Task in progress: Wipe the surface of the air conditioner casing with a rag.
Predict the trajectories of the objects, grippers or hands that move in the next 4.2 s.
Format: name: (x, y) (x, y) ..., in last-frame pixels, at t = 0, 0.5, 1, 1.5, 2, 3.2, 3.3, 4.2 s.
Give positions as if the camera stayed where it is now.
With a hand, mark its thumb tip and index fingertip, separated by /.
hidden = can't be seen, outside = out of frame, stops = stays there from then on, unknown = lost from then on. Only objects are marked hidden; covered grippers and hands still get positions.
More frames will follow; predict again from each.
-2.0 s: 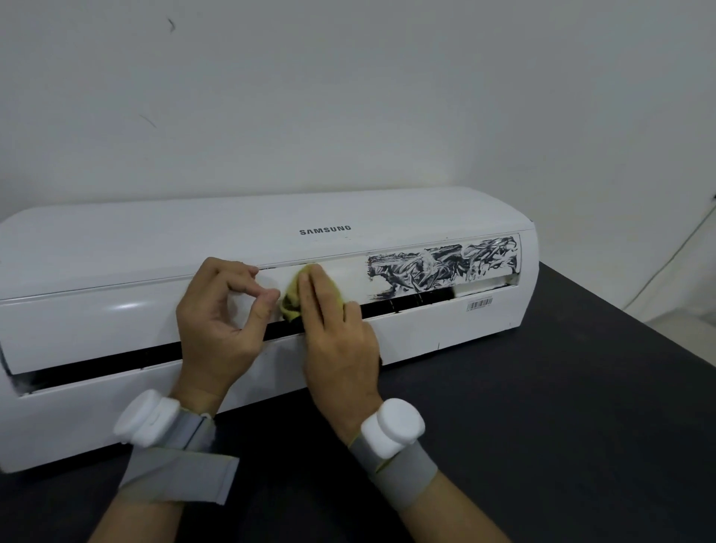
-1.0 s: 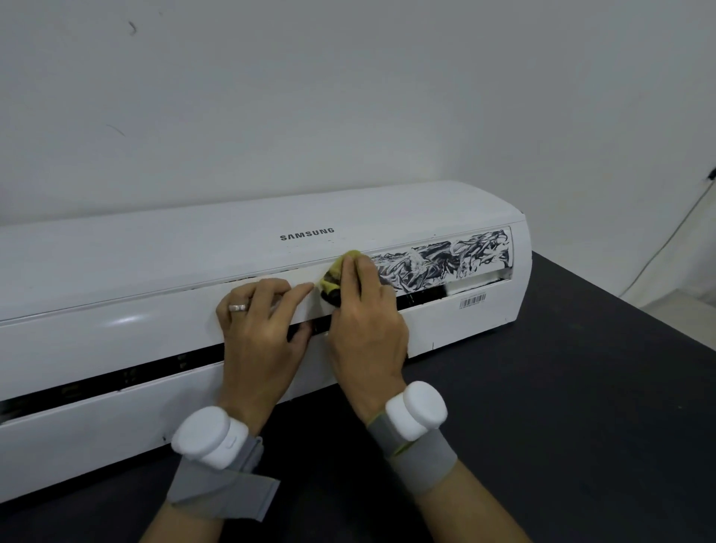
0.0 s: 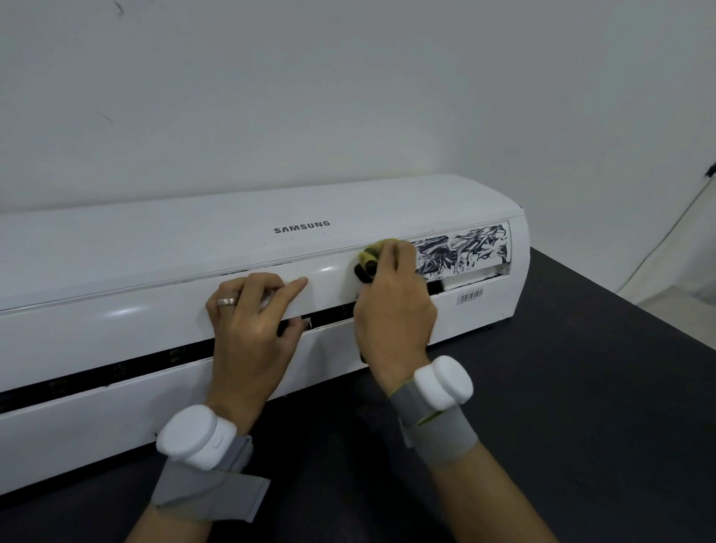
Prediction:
yellow and black rag: (370, 260) (345, 279) (333, 287) (330, 301) (356, 264) (345, 270) (321, 290) (328, 281)
left hand: (285, 309)/(293, 277) (284, 313)/(295, 280) (283, 311)/(294, 280) (274, 314)/(295, 278) (269, 316)/(292, 279) (269, 317)/(295, 279) (276, 315)/(297, 279) (270, 315)/(294, 280)
right hand: (382, 281)/(390, 246) (364, 303)/(361, 255) (343, 309)/(348, 271) (347, 318)/(337, 283) (352, 283)/(364, 253) (342, 279)/(351, 251) (320, 298)/(326, 266) (344, 292)/(340, 276)

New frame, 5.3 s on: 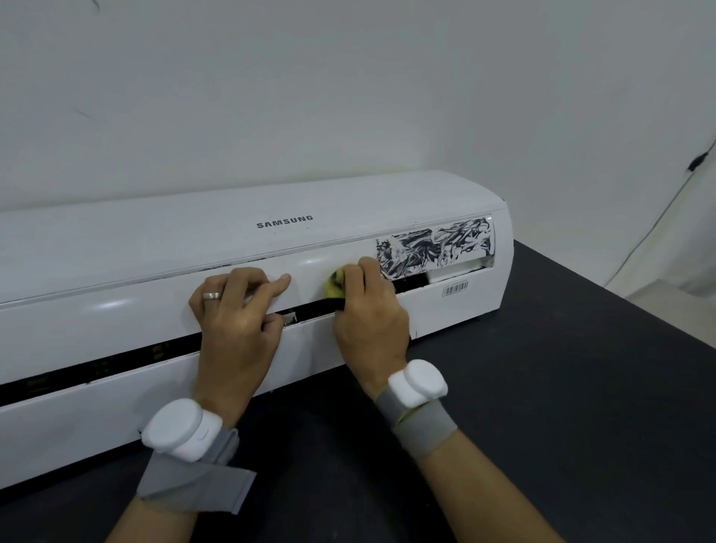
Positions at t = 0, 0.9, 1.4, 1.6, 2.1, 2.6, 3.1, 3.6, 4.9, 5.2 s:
yellow and black rag: (336, 284) (344, 258) (323, 294) (351, 305) (333, 307) (331, 298) (346, 266) (363, 237) (357, 291) (363, 281)
left hand: (251, 312)/(276, 276) (254, 311)/(278, 276) (254, 311)/(279, 276) (251, 309)/(276, 276) (258, 310)/(279, 276) (266, 303)/(279, 276) (283, 297)/(296, 272) (275, 299)/(294, 269) (267, 306)/(295, 272) (270, 306)/(293, 271)
right hand: (350, 295)/(350, 286) (359, 262)/(352, 244) (337, 305)/(328, 275) (365, 312)/(346, 283) (331, 314)/(331, 284) (327, 305)/(323, 278) (359, 278)/(350, 249) (388, 244)/(389, 227) (378, 293)/(360, 267) (327, 296)/(349, 273)

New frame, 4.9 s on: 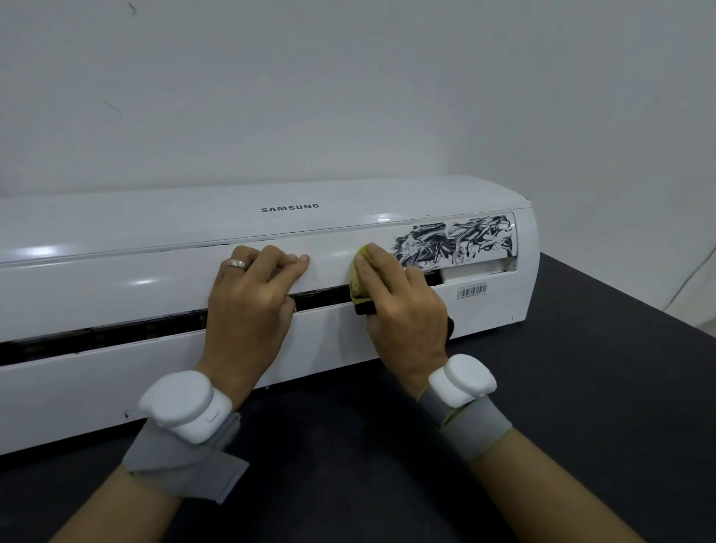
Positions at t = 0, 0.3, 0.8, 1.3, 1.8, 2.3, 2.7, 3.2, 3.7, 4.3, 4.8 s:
yellow and black rag: (360, 282) (367, 270) (392, 271) (398, 269) (392, 269) (396, 242) (413, 233) (406, 240) (422, 228) (377, 249) (399, 240)
left hand: (265, 291)/(295, 257) (268, 292)/(294, 256) (268, 292)/(297, 257) (301, 293)/(335, 246) (351, 275)/(358, 242) (335, 274)/(355, 242) (332, 278)/(355, 241) (327, 277)/(353, 241) (326, 279)/(354, 241) (328, 279)/(345, 255) (324, 287)/(342, 260)
right hand: (383, 285)/(364, 256) (327, 283)/(353, 263) (376, 285)/(382, 260) (384, 282)/(385, 258) (381, 279)/(387, 256) (390, 241)/(398, 235) (408, 230)/(418, 233) (398, 235)/(409, 239) (416, 223)/(427, 230) (369, 252)/(379, 248) (391, 237)/(399, 236)

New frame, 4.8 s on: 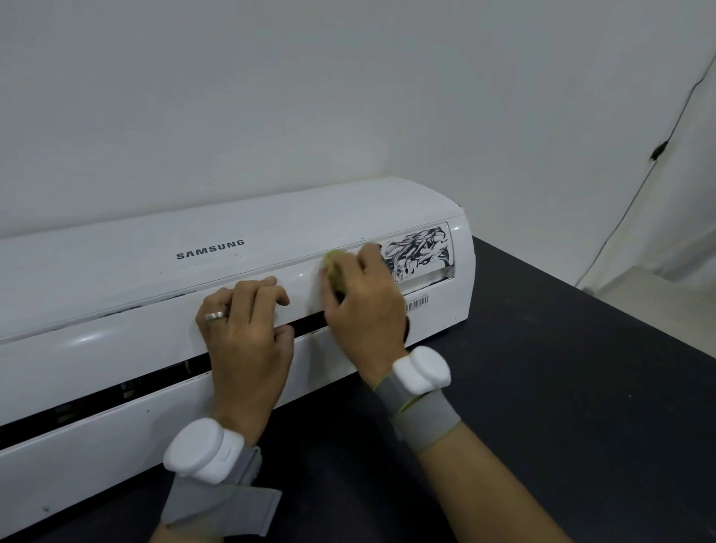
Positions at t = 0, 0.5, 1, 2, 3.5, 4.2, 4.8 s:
yellow and black rag: (336, 271) (363, 254) (361, 254) (444, 237) (459, 259) (477, 243) (469, 246)
left hand: (262, 329)/(277, 299) (259, 327)/(282, 311) (260, 322)/(283, 315) stops
right hand: (327, 269)/(335, 265) (355, 251)/(370, 249) (354, 252)/(366, 250) (440, 241)/(438, 233) (454, 266)/(449, 249) (467, 242)/(472, 219) (466, 235)/(461, 224)

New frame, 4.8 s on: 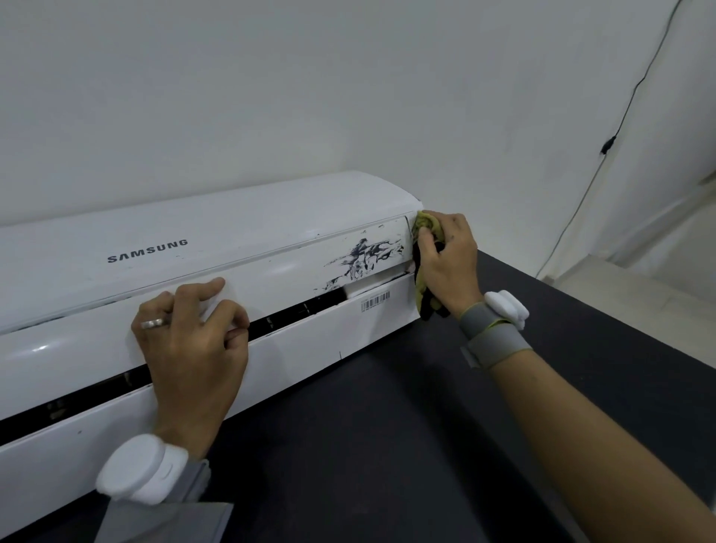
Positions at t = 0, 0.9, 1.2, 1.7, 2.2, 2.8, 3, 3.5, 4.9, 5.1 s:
yellow and black rag: (427, 241) (417, 236) (452, 244) (409, 280) (412, 267) (408, 262) (411, 278) (405, 268) (397, 246) (385, 251)
right hand: (425, 229)/(420, 218) (409, 233)/(411, 219) (453, 226)/(457, 217) (416, 258)/(408, 252) (416, 251)/(410, 243) (420, 242)/(413, 241) (440, 243)/(438, 243) (393, 277)/(409, 252) (408, 229)/(404, 212) (391, 242)/(383, 224)

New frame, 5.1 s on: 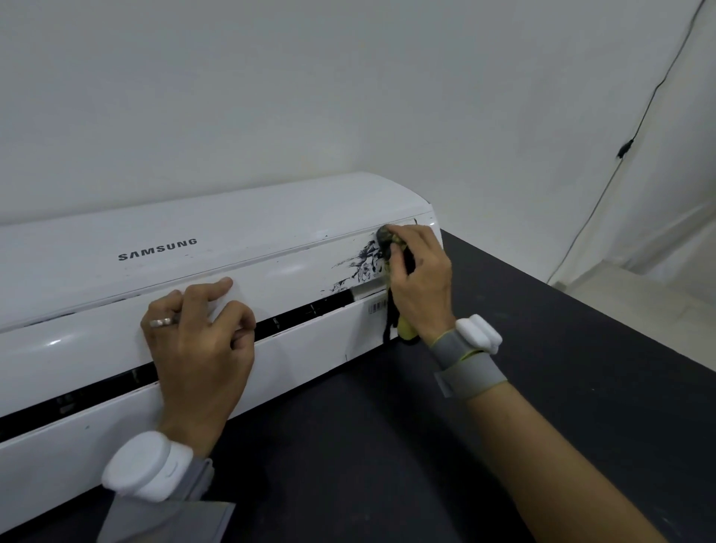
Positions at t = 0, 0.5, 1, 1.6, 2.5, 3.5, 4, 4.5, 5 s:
yellow and black rag: (394, 253) (407, 244) (332, 259) (295, 255) (389, 245) (161, 292) outside (20, 300) (8, 335)
left hand: (214, 321)/(237, 323) (215, 318)/(236, 322) (215, 319)/(233, 324) (223, 320)/(209, 308) (14, 312)/(18, 293) outside outside (93, 379)/(28, 318) (24, 398)/outside
right hand: (400, 244)/(392, 226) (413, 235)/(409, 218) (341, 257)/(333, 239) (298, 260)/(295, 243) (402, 217)/(401, 188) (164, 297)/(154, 282) outside (56, 317)/(20, 288) (15, 376)/outside

